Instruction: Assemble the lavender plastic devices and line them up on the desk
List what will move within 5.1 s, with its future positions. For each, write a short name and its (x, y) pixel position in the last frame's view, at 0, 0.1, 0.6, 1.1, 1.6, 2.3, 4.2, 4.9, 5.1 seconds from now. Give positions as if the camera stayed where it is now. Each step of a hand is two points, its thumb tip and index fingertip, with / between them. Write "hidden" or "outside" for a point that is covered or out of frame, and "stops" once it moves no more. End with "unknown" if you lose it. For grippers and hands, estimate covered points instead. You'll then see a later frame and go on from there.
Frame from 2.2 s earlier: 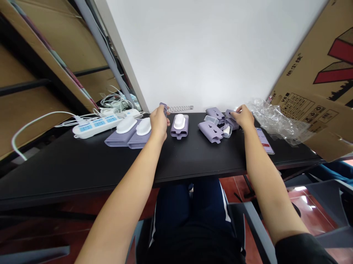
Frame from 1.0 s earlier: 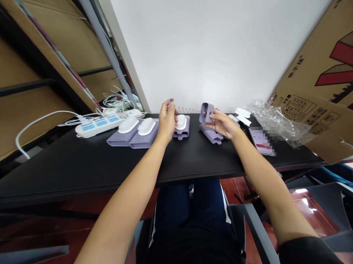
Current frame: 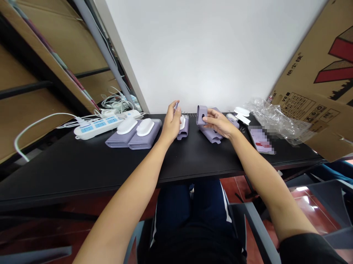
metal spring with lavender end plate: (189, 114) (188, 114) (183, 111) (187, 110) (195, 106) (192, 99) (190, 115) hidden hidden
lavender plastic end cap: (202, 115) (201, 115) (199, 116) (206, 114) (214, 110) (215, 107) (205, 115) (200, 119) (200, 118)
lavender case with white oval brush: (183, 127) (183, 127) (183, 127) (183, 127) (183, 125) (176, 113) (173, 114) (184, 114) (181, 113)
left hand: (179, 106)/(179, 101) (179, 105)/(178, 100) (172, 102)/(173, 98) (173, 101)/(175, 101) (189, 129)/(179, 116) (171, 109)/(175, 110) (173, 107)/(167, 109) (187, 112)/(168, 108) (184, 110)/(164, 108)
right hand: (203, 118)/(202, 112) (202, 118)/(201, 112) (199, 118)/(199, 112) (202, 113)/(204, 108) (210, 107)/(213, 104) (212, 106)/(212, 100) (199, 118)/(204, 109) (194, 122)/(199, 112) (194, 122)/(200, 112)

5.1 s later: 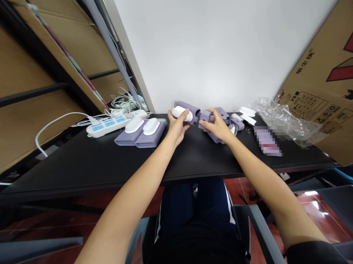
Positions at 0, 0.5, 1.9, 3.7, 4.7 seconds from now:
lavender plastic end cap: (205, 118) (205, 117) (204, 114) (208, 116) (180, 120)
lavender case with white oval brush: (186, 113) (186, 112) (188, 110) (201, 121) (176, 125)
left hand: (189, 110)/(169, 107) (189, 110)/(169, 107) (191, 109)/(169, 105) (202, 130)/(202, 107) (181, 124)/(175, 113)
right hand: (199, 122)/(204, 112) (198, 121)/(204, 111) (197, 119)/(203, 105) (208, 112)/(210, 107) (243, 97)/(236, 100)

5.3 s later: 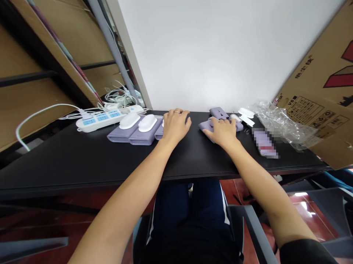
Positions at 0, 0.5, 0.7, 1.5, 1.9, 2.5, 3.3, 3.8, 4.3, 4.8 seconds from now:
lavender perforated case: (209, 128) (204, 138) (204, 137) (203, 134) (203, 134) (203, 135) (203, 135) (198, 119) (183, 115) (185, 112)
small cream plastic insert: (230, 131) (230, 131) (230, 131) (230, 132) (225, 129) (222, 130) (220, 138) (221, 118) (209, 116) (207, 118)
clear plastic cover: (230, 134) (230, 134) (230, 134) (230, 135) (224, 130) (221, 131) (220, 139) (230, 132) stops
left hand: (188, 118)/(190, 114) (208, 131)/(208, 127) (210, 147)/(208, 129) (209, 145)/(206, 127) (209, 145)/(206, 127) (208, 145)/(206, 127) (208, 146)/(205, 127) (206, 122)/(198, 112) (173, 99)/(178, 106) (176, 98)/(179, 104)
right hand: (204, 129)/(212, 121) (220, 112)/(219, 114) (233, 119)/(236, 123) (226, 127)/(230, 126) (225, 131)/(227, 124) (222, 137)/(225, 128) (217, 134)/(218, 130) (219, 122)/(219, 116) (208, 117)/(212, 111) (206, 118)/(211, 114)

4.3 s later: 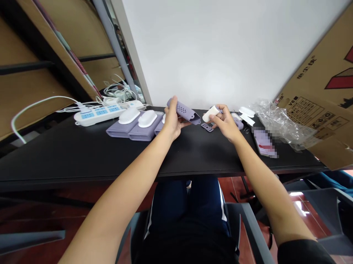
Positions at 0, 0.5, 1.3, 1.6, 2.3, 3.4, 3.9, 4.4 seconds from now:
lavender perforated case: (184, 111) (187, 109) (191, 109) (193, 111) (192, 109) (188, 108) (189, 110) (182, 104)
small cream plastic insert: (210, 114) (208, 115) (208, 116) (208, 117) (208, 114) (202, 114) (203, 116) (197, 109)
clear plastic cover: (231, 130) (231, 130) (231, 130) (231, 130) (231, 130) (231, 130) (225, 128) (208, 106)
left hand: (174, 95)/(178, 103) (177, 95)/(180, 100) (181, 94)/(183, 98) (183, 96)/(184, 100) (180, 94)/(182, 97) (175, 94)/(178, 97) (176, 95)/(180, 99) (170, 91)/(170, 95)
right hand: (209, 115)/(213, 109) (207, 115)/(212, 112) (205, 116)/(213, 114) (204, 120)/(210, 114) (203, 119)/(205, 108) (230, 111)/(232, 114) (227, 130)/(226, 125) (205, 113)/(207, 101)

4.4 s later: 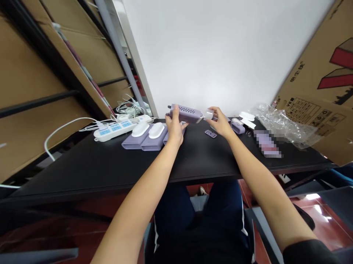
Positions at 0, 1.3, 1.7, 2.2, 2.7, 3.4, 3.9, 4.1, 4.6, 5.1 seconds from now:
lavender perforated case: (186, 114) (187, 115) (187, 116) (188, 116) (189, 117) (191, 119) (194, 127) (195, 128) stops
clear plastic cover: (209, 114) (207, 120) (207, 120) (208, 121) (208, 121) (199, 133) (201, 140) stops
left hand: (175, 105)/(175, 108) (177, 106)/(175, 108) (178, 107)/(176, 109) (179, 107)/(177, 109) (181, 108)/(180, 109) (194, 113)/(183, 108) (198, 116)/(187, 113) (198, 116)/(189, 111) (194, 114)/(192, 111) (190, 111)/(191, 112)
right hand: (207, 120)/(208, 109) (201, 127)/(202, 116) (201, 127)/(202, 117) (201, 127)/(202, 117) (200, 128)/(201, 117) (194, 131)/(198, 129) (220, 107)/(213, 116) (216, 110)/(212, 118) (232, 114)/(229, 114) (238, 120)/(237, 120)

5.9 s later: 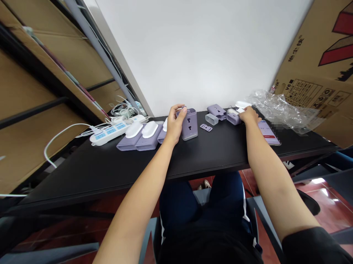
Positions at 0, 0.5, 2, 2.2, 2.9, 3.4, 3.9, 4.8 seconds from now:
white oval brush: (241, 111) (243, 101) (189, 116) (188, 116) (189, 120) (192, 125) stops
left hand: (185, 108)/(184, 107) (200, 122)/(192, 109) (181, 107)/(185, 104) (183, 107)/(184, 104) (190, 110)/(185, 107) (193, 115)/(191, 110) stops
right hand: (241, 116)/(244, 110) (242, 101)/(243, 99) (193, 118)/(197, 114) (193, 119)/(196, 114) (190, 124)/(190, 109) (195, 110)/(194, 111) stops

